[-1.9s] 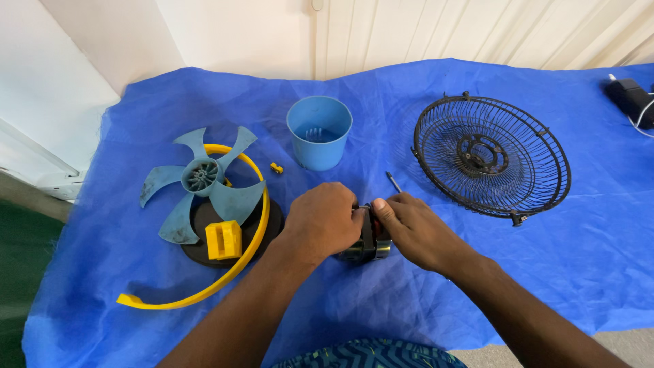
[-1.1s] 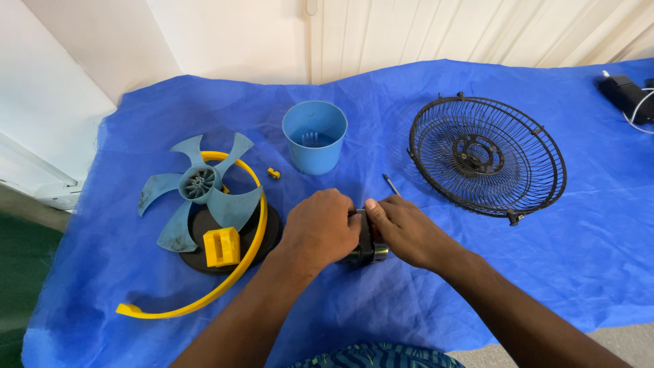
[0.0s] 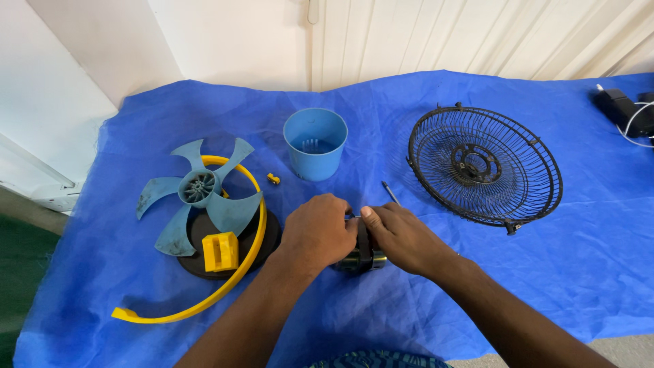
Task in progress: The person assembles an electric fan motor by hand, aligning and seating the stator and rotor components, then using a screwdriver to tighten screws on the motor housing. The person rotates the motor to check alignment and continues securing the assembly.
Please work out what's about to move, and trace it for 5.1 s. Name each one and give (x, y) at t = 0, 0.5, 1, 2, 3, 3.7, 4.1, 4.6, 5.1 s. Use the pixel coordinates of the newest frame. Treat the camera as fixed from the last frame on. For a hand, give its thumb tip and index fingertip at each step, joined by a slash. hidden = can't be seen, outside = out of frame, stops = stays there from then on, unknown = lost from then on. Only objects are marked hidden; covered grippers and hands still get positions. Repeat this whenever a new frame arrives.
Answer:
left hand: (356, 220)/(346, 215) (356, 223)/(344, 226) (354, 217)/(346, 222) (350, 226)/(346, 221) (348, 228)/(345, 222) (348, 234)/(350, 228) (344, 242)/(338, 213) (354, 245)/(349, 223) (362, 270)/(342, 212)
right hand: (366, 209)/(372, 232) (368, 219)/(367, 231) (366, 207)/(372, 235) (378, 215)/(371, 213) (368, 240)/(368, 218) (347, 227)/(358, 217) (369, 250)/(374, 212) (356, 246)/(361, 217) (359, 254)/(368, 206)

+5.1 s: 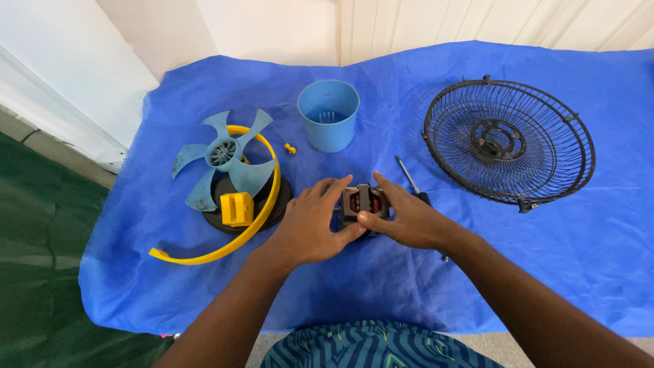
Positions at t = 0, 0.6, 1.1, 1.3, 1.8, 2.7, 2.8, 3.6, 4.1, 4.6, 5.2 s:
left hand: (361, 232)/(347, 177) (356, 237)/(352, 189) (358, 238)/(355, 187) (357, 237)/(356, 186) (356, 237)/(355, 185) (362, 227)/(354, 205) (363, 221)/(353, 209) (363, 194)/(335, 198) (390, 164)/(382, 145) (462, 219)/(460, 204) (470, 235)/(472, 223)
right hand: (362, 219)/(379, 175) (383, 236)/(374, 183) (385, 234)/(371, 185) (386, 234)/(371, 183) (386, 234)/(373, 169) (384, 217)/(382, 202) (384, 211)/(382, 206) (411, 200)/(407, 203) (462, 249)/(457, 230) (473, 241)/(471, 235) (478, 233)/(477, 232)

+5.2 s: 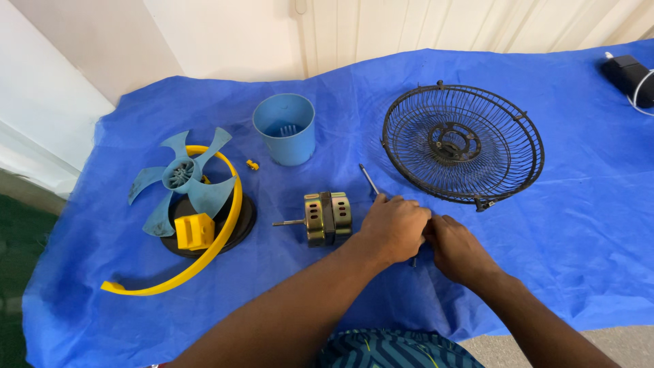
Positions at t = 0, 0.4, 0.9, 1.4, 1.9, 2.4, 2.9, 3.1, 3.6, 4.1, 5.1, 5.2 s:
black-handled screwdriver: (376, 191) (376, 191) (388, 179) (382, 234) stops
silver motor bolt: hidden hidden hidden (433, 239) (387, 196) (334, 200) (324, 194) stops
small metal nut: hidden hidden hidden hidden (372, 184) (296, 184) (309, 196) hidden hidden hidden (314, 194) (314, 195)
left hand: (419, 237)/(420, 225) (419, 224)/(419, 225) (417, 227)/(419, 222) (422, 211)/(422, 210) (380, 191)/(383, 184) (293, 168)/(293, 161) (306, 196)/(304, 184) (302, 194)/(306, 182) (301, 192)/(309, 181) (304, 192)/(309, 178) (308, 195)/(309, 179) (309, 197)/(311, 180)
right hand: (431, 233)/(430, 233) (433, 231)/(432, 227) (431, 237)/(431, 228) (431, 225)/(429, 217) (384, 208)/(385, 199) (341, 192)/(343, 187) (334, 192)/(335, 188) (332, 194)/(332, 191) (332, 194)/(330, 190) (334, 193)/(334, 184) (337, 195)/(336, 188) (337, 195)/(337, 191)

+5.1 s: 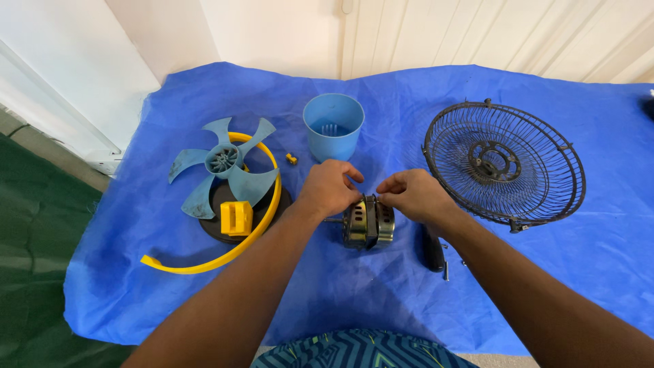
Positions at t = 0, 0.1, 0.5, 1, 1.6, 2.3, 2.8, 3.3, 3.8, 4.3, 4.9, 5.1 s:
left hand: (358, 197)/(359, 181) (358, 199)/(360, 181) (358, 196)/(361, 179) (355, 195)/(363, 180) (353, 193)/(365, 182) (355, 197)/(368, 183) (352, 190)/(364, 180) (355, 203)/(369, 187) (354, 203)/(366, 185) (359, 201)/(373, 184) (354, 203)/(365, 184) (355, 204)/(367, 185)
right hand: (385, 200)/(383, 192) (384, 200)/(383, 196) (381, 195)/(379, 193) (390, 200)/(375, 196) (394, 206)/(383, 199) (393, 206)/(384, 197) (389, 204)/(378, 191) (391, 211)/(379, 199) (387, 208)/(380, 192) (382, 209)/(376, 196) (395, 211)/(382, 198) (392, 209)/(379, 198)

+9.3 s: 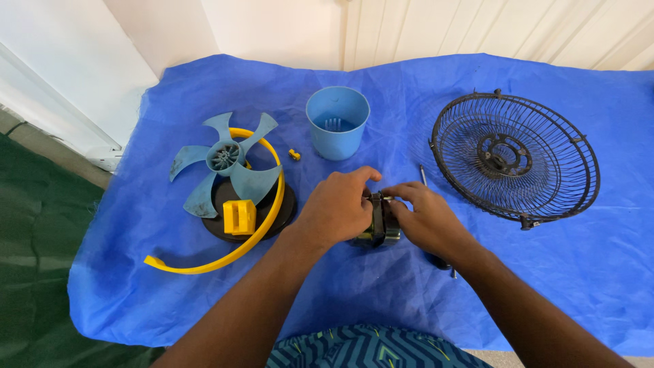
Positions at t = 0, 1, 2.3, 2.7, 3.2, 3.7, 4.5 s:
left hand: (366, 200)/(377, 177) (365, 203)/(376, 179) (417, 221)/(429, 204) (467, 258)/(475, 248) (474, 273)/(473, 274) (472, 271)/(473, 262) (424, 282)/(438, 272)
right hand: (393, 205)/(384, 194) (395, 205)/(382, 191) (469, 239)/(461, 222) (468, 268)/(474, 254) (480, 264)/(482, 258) (480, 265)/(479, 256) (448, 232)/(445, 239)

